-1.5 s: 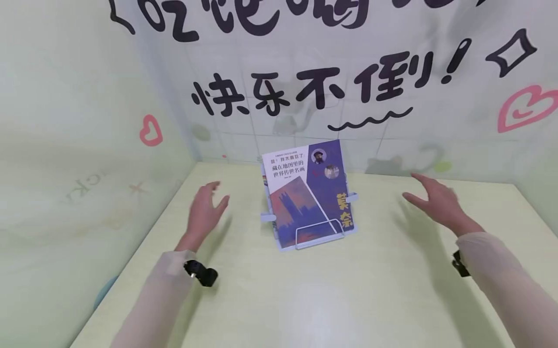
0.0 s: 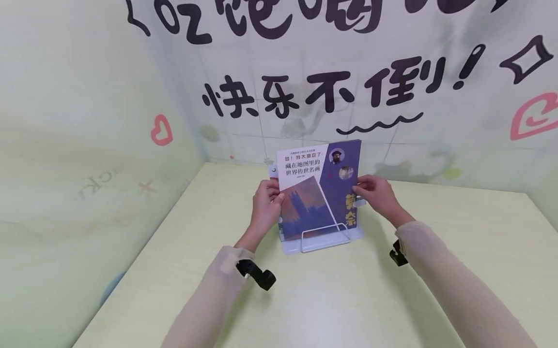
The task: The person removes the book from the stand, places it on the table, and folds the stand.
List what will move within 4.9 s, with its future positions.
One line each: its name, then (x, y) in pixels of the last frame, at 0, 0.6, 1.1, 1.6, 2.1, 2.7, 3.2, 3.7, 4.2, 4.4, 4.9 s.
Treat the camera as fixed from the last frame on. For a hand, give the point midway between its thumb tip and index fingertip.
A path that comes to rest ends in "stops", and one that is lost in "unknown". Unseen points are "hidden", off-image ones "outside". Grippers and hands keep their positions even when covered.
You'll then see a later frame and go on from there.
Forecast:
purple and white book: (319, 192) (326, 165) (366, 170) (415, 229) (436, 264) (441, 272) (430, 271) stops
light blue unicorn book stand: (321, 238) (321, 238) (321, 238) (321, 238) (321, 238) (321, 238) (321, 238) (321, 238) (314, 200) stops
left hand: (273, 189) (273, 163) (310, 167) (358, 214) (374, 248) (376, 253) (350, 229) (290, 204) (263, 192) (268, 192) (270, 195)
right hand: (347, 185) (356, 166) (403, 170) (451, 225) (465, 263) (469, 270) (449, 233) (370, 197) (345, 181) stops

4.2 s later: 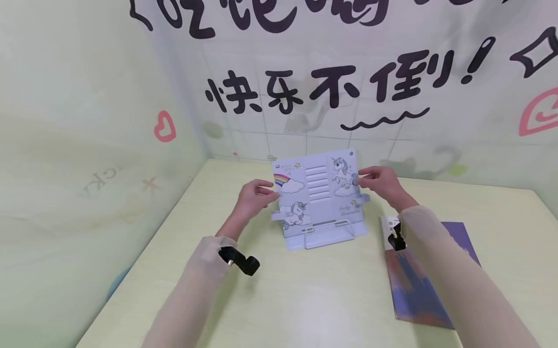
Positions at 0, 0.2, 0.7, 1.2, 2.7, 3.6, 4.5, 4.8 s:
light blue unicorn book stand: (318, 197) (319, 197) (319, 198) (319, 201) (315, 206) (316, 209) (320, 217) (320, 217)
left hand: (267, 189) (272, 188) (273, 192) (280, 201) (282, 209) (287, 218) (302, 233) (283, 192)
right hand: (349, 177) (349, 177) (348, 176) (338, 172) (327, 228) (327, 229) (339, 221) (324, 228)

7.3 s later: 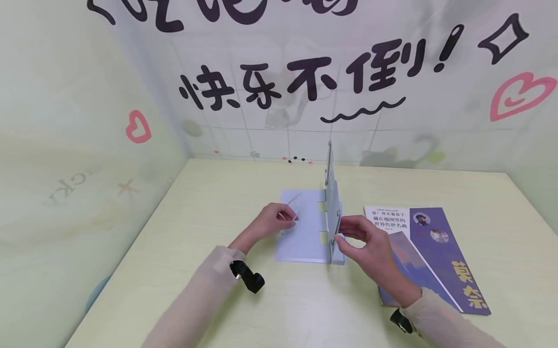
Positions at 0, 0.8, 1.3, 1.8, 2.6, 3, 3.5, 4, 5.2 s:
light blue unicorn book stand: (330, 213) (331, 213) (329, 213) (318, 211) (296, 211) (294, 217) stops
left hand: (287, 222) (298, 230) (315, 188) (301, 180) (253, 205) (247, 218) (246, 226) stops
right hand: (329, 230) (331, 230) (328, 230) (309, 229) (271, 241) (265, 249) (264, 253) (277, 238) (322, 237)

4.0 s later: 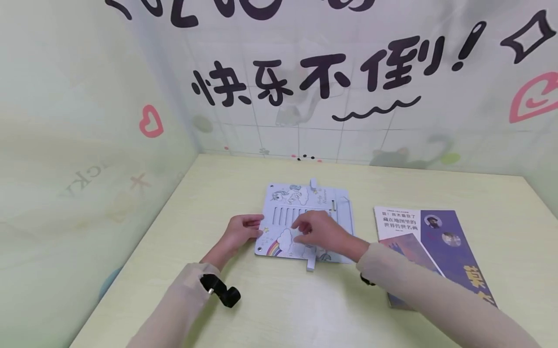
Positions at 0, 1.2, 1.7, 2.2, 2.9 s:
left hand: (255, 225) (256, 225) (255, 224) (279, 187) (307, 180)
right hand: (286, 236) (331, 236) (329, 237) (321, 261) (307, 272)

